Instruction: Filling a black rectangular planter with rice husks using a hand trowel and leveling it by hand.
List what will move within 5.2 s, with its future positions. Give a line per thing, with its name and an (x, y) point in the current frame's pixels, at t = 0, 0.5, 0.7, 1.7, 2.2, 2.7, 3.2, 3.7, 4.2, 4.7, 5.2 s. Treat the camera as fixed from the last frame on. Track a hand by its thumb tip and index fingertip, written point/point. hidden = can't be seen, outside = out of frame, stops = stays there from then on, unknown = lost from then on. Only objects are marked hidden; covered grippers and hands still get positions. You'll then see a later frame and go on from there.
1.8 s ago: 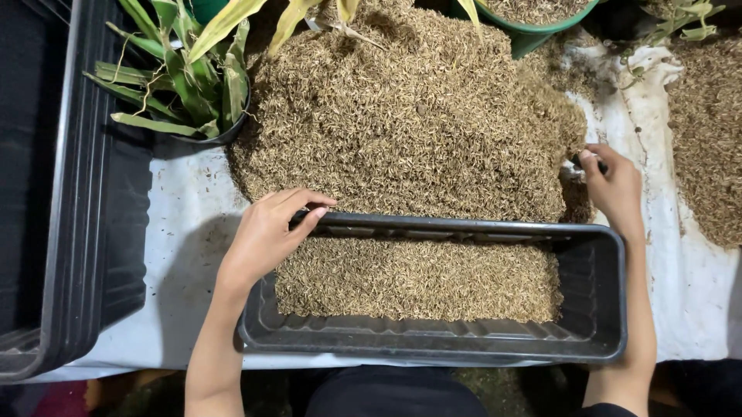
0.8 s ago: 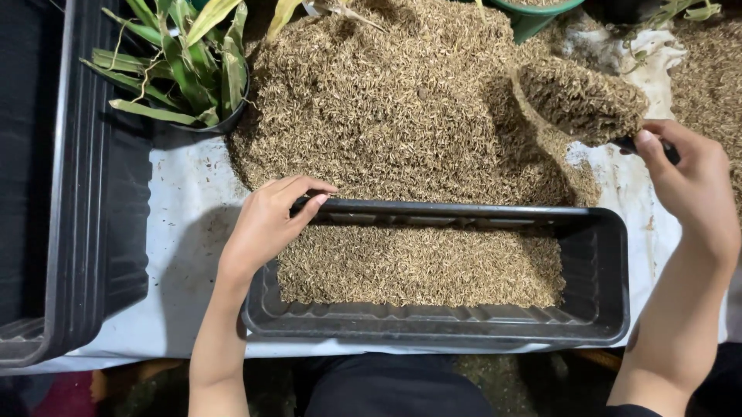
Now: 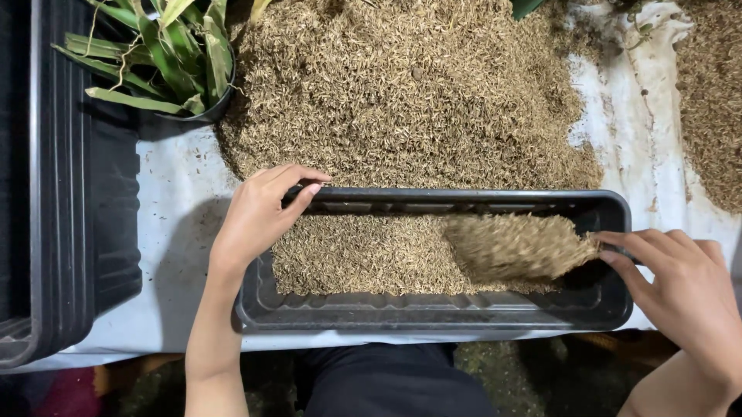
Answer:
black hand trowel: (562, 248) (616, 237) (609, 194) (634, 161) (630, 163) (627, 165) (625, 168) (618, 171) (618, 166) stops
left hand: (317, 189)/(325, 179) (366, 237)/(383, 226) (433, 296)/(467, 276) (536, 307)/(560, 290) (548, 272)/(564, 233) (505, 286)/(535, 253) (435, 269)/(465, 233) (406, 287)/(433, 249) (378, 292)/(395, 255) (340, 285)/(336, 238) (321, 276)/(306, 230)
right hand: (606, 261)/(601, 238) (684, 263)/(676, 244) (657, 222)/(654, 206) (655, 202)/(654, 181) (653, 203)/(654, 180) (654, 206)/(654, 182) (655, 206)/(658, 184) (651, 208)/(656, 186) (649, 206)/(655, 181) (648, 205)/(655, 181) (644, 206)/(650, 184)

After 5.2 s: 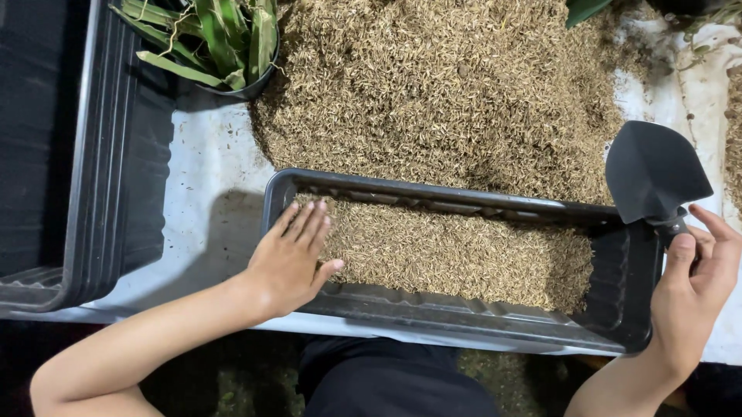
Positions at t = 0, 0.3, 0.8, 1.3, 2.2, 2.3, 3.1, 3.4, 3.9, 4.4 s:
black hand trowel: (659, 189) (657, 189) (656, 188) (657, 190) (613, 114) (610, 108) (629, 100) (646, 98) (623, 132) (432, 229)
left hand: (342, 265)/(331, 218) (351, 279)/(341, 232) (353, 289)/(375, 276) (354, 264)/(342, 210) (330, 196)/(346, 172) (334, 192)/(348, 171) (348, 195)/(356, 178) (367, 195)/(376, 174) (365, 182)/(375, 156) (351, 168)/(364, 145)
right hand: (687, 233)/(696, 212) (688, 232)/(696, 210) (687, 233)/(695, 208) (686, 234)/(694, 209) (618, 121)/(620, 115) (597, 98)/(604, 105) (647, 106)/(645, 104) (668, 108)/(673, 100) (655, 152)/(658, 143) (469, 233)/(459, 220)

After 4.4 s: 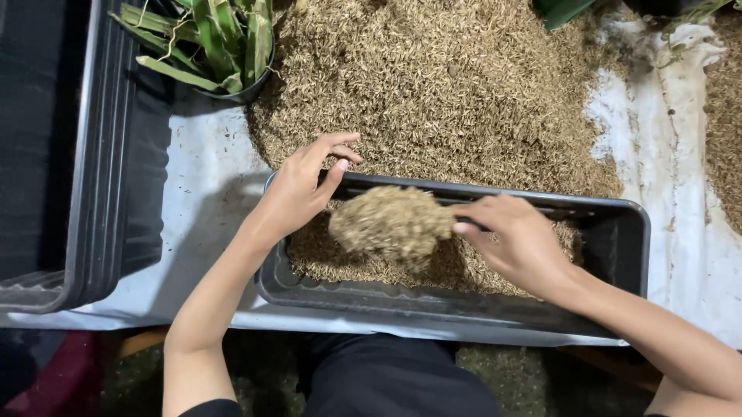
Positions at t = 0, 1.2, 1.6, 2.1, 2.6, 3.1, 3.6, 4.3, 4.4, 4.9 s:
black hand trowel: (423, 222) (663, 151) (589, 131) (602, 135) (609, 124) (628, 105) (625, 133) (508, 234) (546, 214) (637, 111)
left hand: (344, 163)/(356, 141) (355, 178)/(365, 167) stops
right hand: (459, 225)/(449, 213) (700, 168)/(700, 161) (577, 132)/(578, 123) (603, 130)/(609, 121) (629, 124)/(634, 115) (655, 108)/(661, 100) (661, 139)/(659, 138) (564, 242)/(560, 223) (604, 228)/(597, 214) (669, 129)/(671, 123)

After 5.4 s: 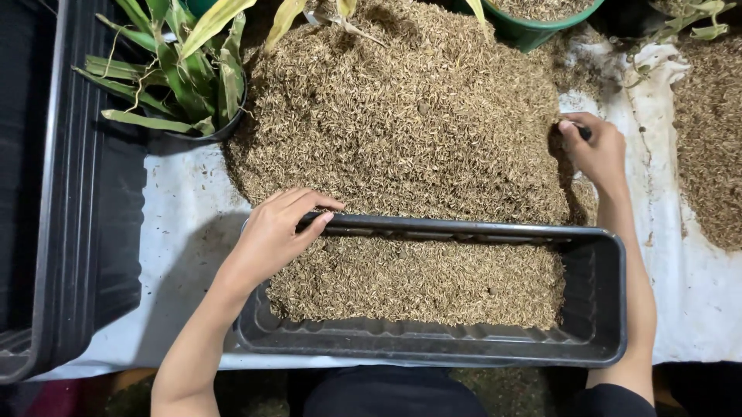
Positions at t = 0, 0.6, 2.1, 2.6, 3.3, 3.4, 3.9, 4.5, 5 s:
black hand trowel: (568, 125) (582, 127) (563, 275) (575, 260) (378, 149) (369, 143) (356, 130) stops
left hand: (331, 218)/(339, 206) (330, 220)/(339, 206) (332, 220)/(340, 208) (396, 269)/(418, 244) (320, 165)/(329, 162) (312, 157)/(327, 155) (299, 149)/(316, 145) stops
right hand: (562, 124)/(563, 116) (592, 125)/(591, 120) (611, 288)/(605, 266) (628, 279)/(627, 258) (385, 336)/(355, 281) (360, 357)/(322, 308) (299, 310)/(277, 250) (296, 335)/(267, 302) (315, 328)/(291, 283)

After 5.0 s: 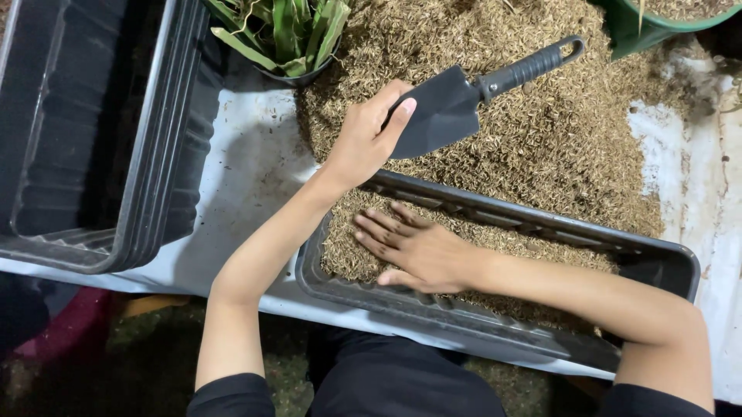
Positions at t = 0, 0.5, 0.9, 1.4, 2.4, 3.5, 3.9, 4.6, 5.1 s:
left hand: (408, 103)/(424, 106) (408, 102)/(426, 107) (408, 102)/(426, 105) (413, 102)/(430, 107) (418, 98)/(425, 106) (413, 99)/(427, 107) (419, 97)/(423, 107) stops
right hand: (377, 285)/(354, 239) (408, 302)/(376, 264) (427, 319)/(399, 278) (443, 284)/(422, 236) (496, 327)/(455, 287) (496, 311)/(476, 269) (554, 316)/(543, 270) (586, 329)/(584, 311) (547, 336)/(517, 300)

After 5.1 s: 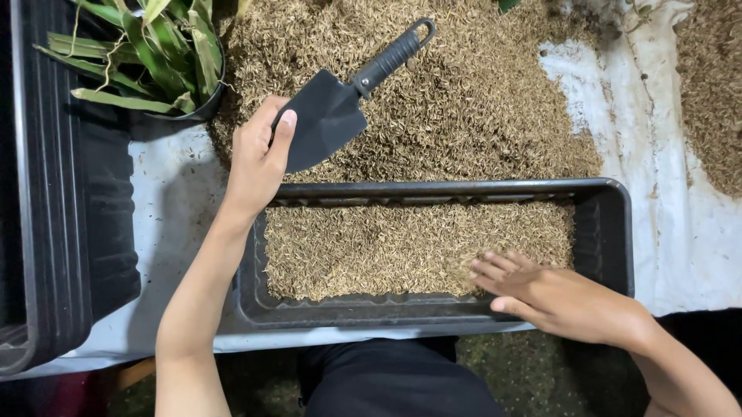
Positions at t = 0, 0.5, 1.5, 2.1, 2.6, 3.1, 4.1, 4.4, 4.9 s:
right hand: (494, 309)/(466, 278) (439, 289)/(409, 241) (326, 292)/(286, 252) (310, 306)/(268, 285) (320, 309)/(270, 292) (364, 303)/(322, 277) (320, 284)/(281, 247) (301, 284)/(270, 244) (323, 297)/(282, 287)

